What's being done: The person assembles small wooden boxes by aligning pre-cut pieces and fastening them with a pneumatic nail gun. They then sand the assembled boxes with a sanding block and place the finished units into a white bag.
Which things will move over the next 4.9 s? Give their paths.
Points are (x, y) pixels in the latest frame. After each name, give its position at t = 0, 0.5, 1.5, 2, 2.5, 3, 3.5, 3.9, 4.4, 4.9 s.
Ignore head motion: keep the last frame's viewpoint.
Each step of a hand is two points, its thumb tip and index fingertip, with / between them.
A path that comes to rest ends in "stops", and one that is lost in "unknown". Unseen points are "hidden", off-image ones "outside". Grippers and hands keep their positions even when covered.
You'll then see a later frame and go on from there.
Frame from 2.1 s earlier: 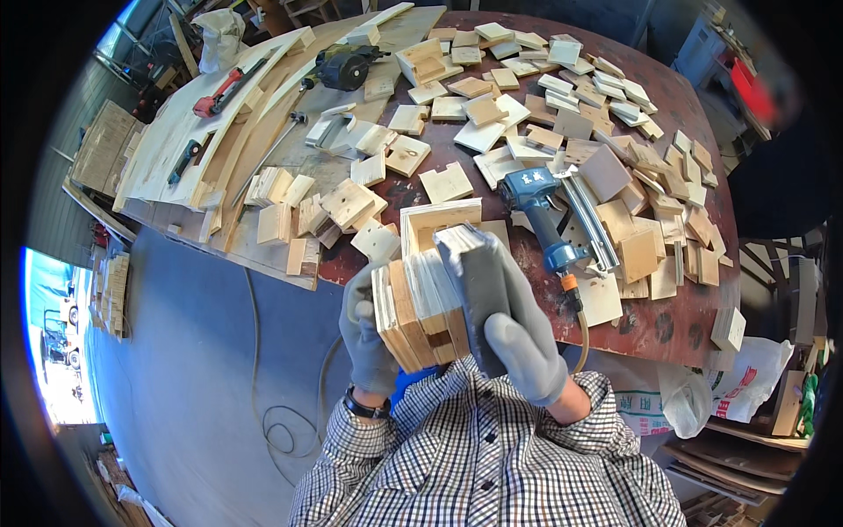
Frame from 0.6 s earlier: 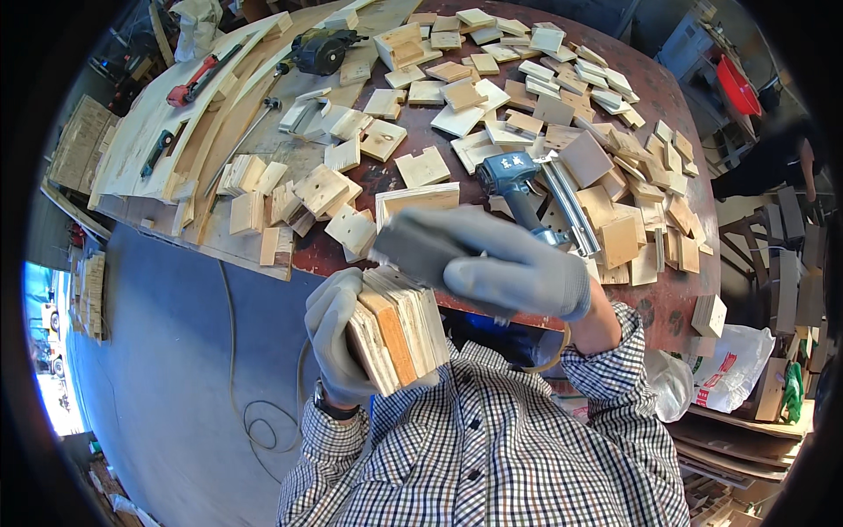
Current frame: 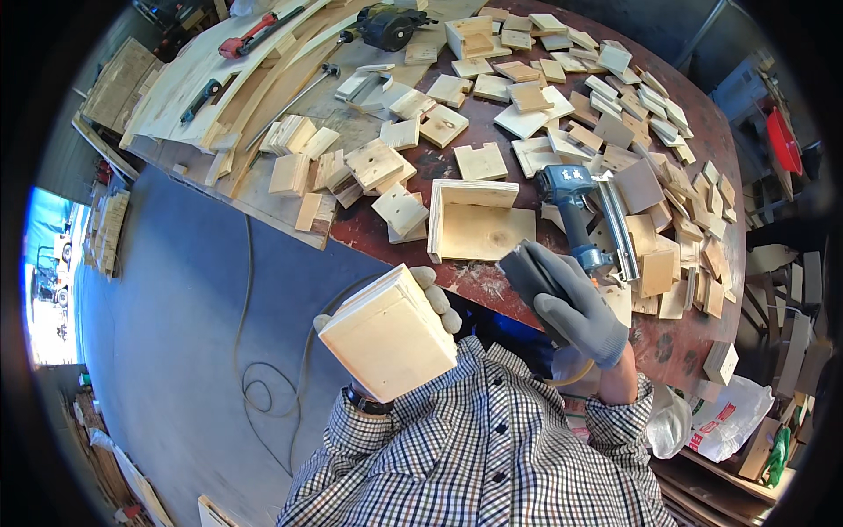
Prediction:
layered plywood block: (389, 332) (418, 341) (401, 298) (391, 298) (402, 300) (436, 297) (434, 303) (443, 299) (427, 305) (427, 305)
dark gray sanding block: (532, 282) (463, 229) (408, 277) (410, 259) (425, 262) (460, 230) (425, 254) (429, 236) (417, 272) (424, 255)
left hand: (309, 317)/(430, 270) (359, 294)/(462, 293) (364, 295)/(411, 262) (363, 287)/(402, 253) (387, 307)/(400, 252) (442, 339)/(418, 248) (454, 328)/(428, 245) (455, 329)/(429, 240) (457, 328)/(433, 242) (443, 331)/(423, 242)
right hand: (541, 304)/(534, 247) (469, 255)/(474, 194) (424, 319)/(414, 255) (427, 293)/(424, 224) (451, 296)/(441, 225) (468, 280)/(442, 227) (449, 290)/(416, 235) (451, 290)/(417, 229) (460, 304)/(424, 245) (450, 285)/(421, 226)

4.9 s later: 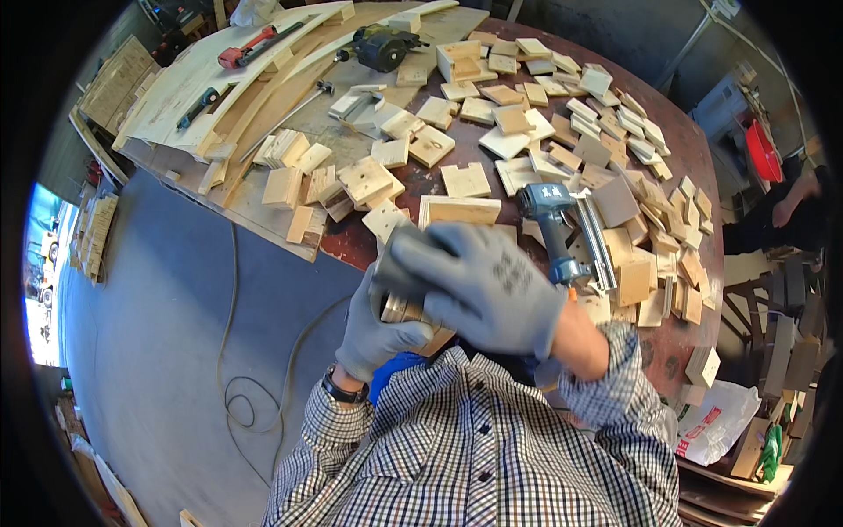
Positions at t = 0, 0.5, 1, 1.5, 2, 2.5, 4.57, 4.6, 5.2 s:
layered plywood block: (414, 314) (426, 303) (421, 313) (408, 309) (380, 315) (398, 269) (315, 276) (314, 275) (372, 227)
dark gray sanding block: (412, 263) (428, 250) (419, 265) (468, 221) (483, 226) (444, 296) (514, 282) (515, 283) (501, 264)
left hand: (429, 337)/(409, 255) (440, 336)/(419, 253) (438, 336)/(417, 255) (401, 357)/(396, 260) (307, 330)/(376, 254) (347, 297)/(405, 253) (264, 289)/(307, 246) (264, 284)/(305, 243) (328, 232)/(360, 196)
right hand: (436, 293)/(410, 237) (446, 295)/(420, 240) (447, 308)/(417, 251) (470, 243)/(461, 186) (505, 253)/(498, 174) (430, 333)/(455, 280) (507, 302)/(526, 253) (506, 303)/(527, 253) (490, 292)/(536, 214)

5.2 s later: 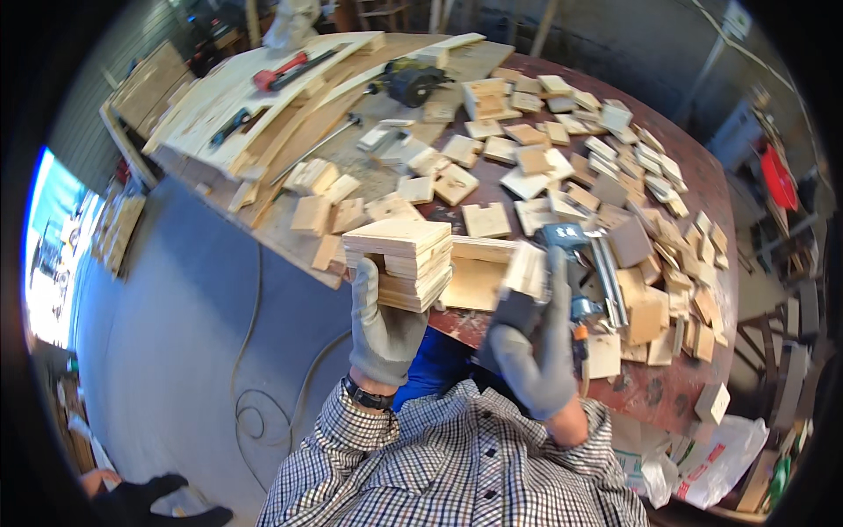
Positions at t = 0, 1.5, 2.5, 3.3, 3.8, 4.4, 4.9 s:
layered plywood block: (400, 262) (443, 270) (453, 275) (415, 311) (477, 330) (460, 317) (456, 312)
dark gray sanding block: (516, 303) (500, 281) (517, 270) (523, 282) (554, 262) (501, 278) (545, 298)
left hand: (360, 264)/(390, 232) (450, 294)/(439, 254) (454, 289)/(413, 249) (401, 283)/(416, 261) (434, 286)/(472, 279) (435, 279)/(472, 279) (416, 274)/(459, 277)
right hand: (504, 328)/(551, 258) (499, 288)/(536, 239) (508, 299)/(557, 241) (497, 318)/(530, 252) (553, 277)/(569, 224) (499, 310)/(513, 246) (565, 314)/(552, 259)

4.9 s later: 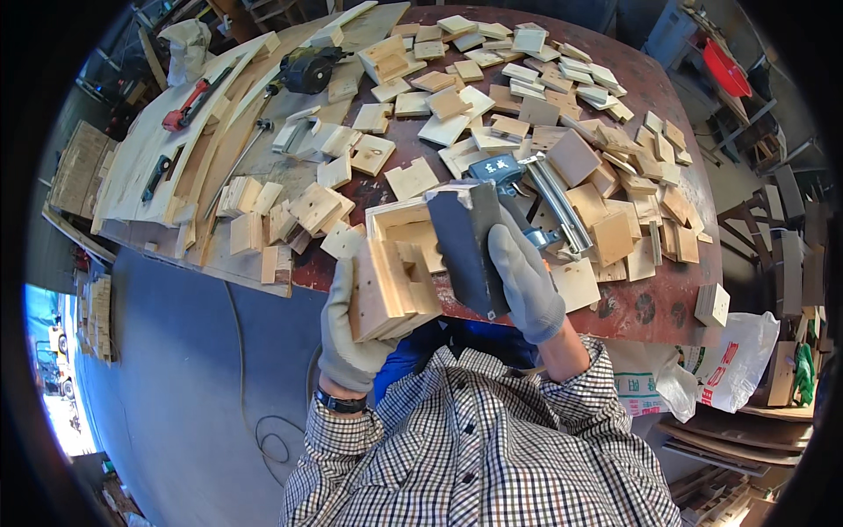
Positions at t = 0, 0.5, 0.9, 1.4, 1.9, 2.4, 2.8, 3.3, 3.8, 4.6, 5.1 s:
layered plywood block: (393, 287) (393, 309) (376, 308) (391, 316) (395, 294) (385, 263) (372, 281) (380, 272) (365, 267) (376, 270) (375, 268)
dark gray sanding block: (469, 248) (394, 257) (391, 301) (395, 273) (405, 253) (399, 299) (437, 215) (415, 217) (400, 271) (466, 167) (469, 188)
left hand: (337, 263)/(388, 250) (404, 295)/(396, 251) (372, 298)/(392, 261) (383, 286)/(392, 262) (365, 269)/(407, 243) (339, 266)/(396, 254) (328, 278)/(381, 254) (333, 279)/(387, 253) (382, 288)/(388, 259) (348, 280)/(403, 264) (349, 276)/(403, 263)
right hand: (493, 260)/(469, 201) (402, 303)/(393, 225) (416, 353)/(390, 263) (406, 311)/(389, 241) (402, 299)/(400, 236) (400, 328)/(380, 301) (437, 255)/(458, 174) (413, 258)/(424, 177) (407, 325)/(398, 249) (449, 198)/(476, 134) (450, 222)/(467, 165)

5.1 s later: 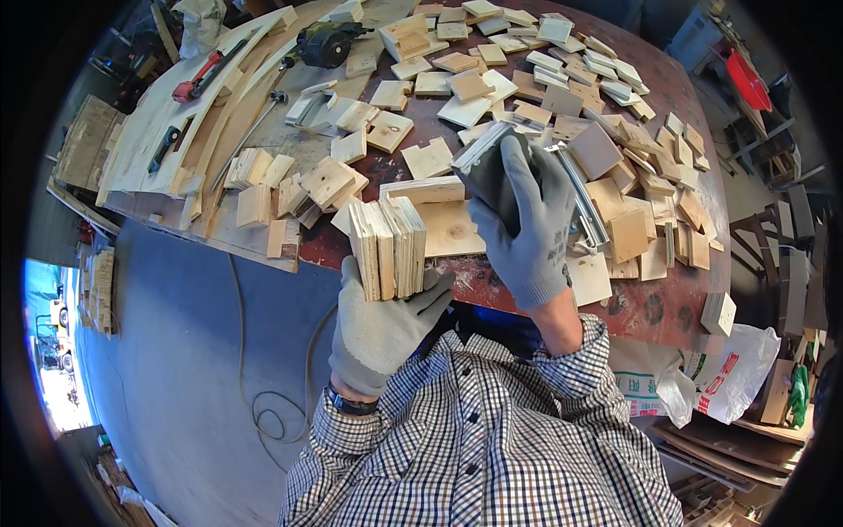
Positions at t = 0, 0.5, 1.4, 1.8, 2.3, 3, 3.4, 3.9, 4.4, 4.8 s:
layered plywood block: (387, 248) (381, 249) (400, 295) (400, 295) (397, 275) (358, 291) (451, 313) (701, 388) (684, 384) (625, 411)
dark gray sanding block: (491, 171) (490, 198) (481, 286) (490, 272) (462, 255) (494, 272) (519, 276) stops
white woven bag with green and pink print: (648, 382) (648, 382) (648, 382) (648, 382) (648, 382) (648, 382) (648, 382) (648, 382) (648, 382) (667, 383)
left hand: (360, 254)/(417, 244) (359, 258)/(410, 246) (410, 335)/(351, 262) (417, 330)/(364, 269) (416, 309)/(361, 250) (345, 334)/(313, 262) (440, 330)/(415, 253) (438, 277)/(448, 214) (456, 281)/(467, 233) (473, 294)/(479, 247)
right hand: (470, 205)/(492, 147) (476, 234)/(490, 179) (491, 312)/(468, 277) (490, 301)/(494, 247) (463, 262)/(473, 211) (489, 298)/(483, 265) (456, 375)/(504, 272) (703, 393)/(703, 385) (681, 392)/(696, 378) (624, 420)/(628, 386)

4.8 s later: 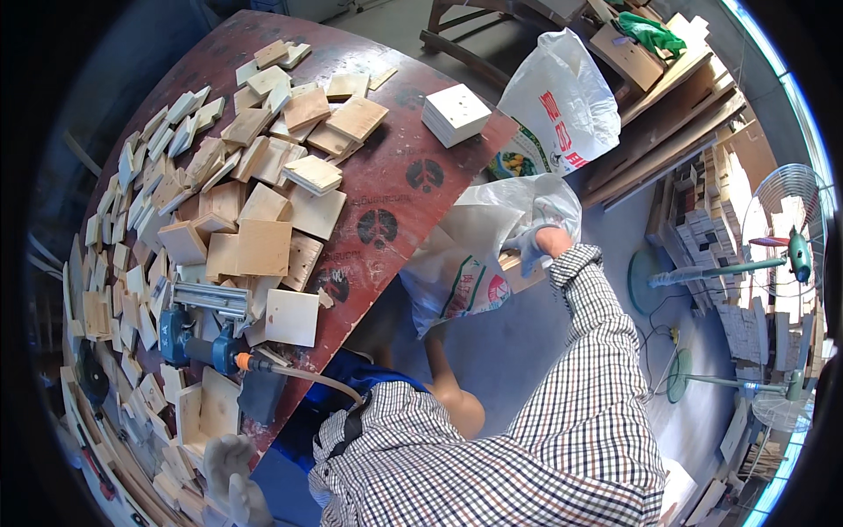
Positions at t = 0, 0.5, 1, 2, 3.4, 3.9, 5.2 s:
layered plywood block: (522, 267) (496, 244) (523, 268) hidden (539, 322) (463, 273) hidden
white woven bag with green and pink print: (485, 248) (488, 259) (484, 263) (466, 267) (488, 295) (476, 309) (394, 444)
left hand: (231, 477)/(213, 434) (235, 482)/(217, 433) (251, 486)/(232, 434) (290, 486)/(269, 440) (410, 298)/(414, 320) (407, 294)/(411, 318) (393, 396)/(382, 358)
right hand: (529, 276)/(498, 249) (501, 245)/(499, 240) (524, 288)/(528, 233) (502, 231)/(515, 199) (568, 317)/(542, 291) (450, 283)/(466, 261) (510, 300)/(524, 290)

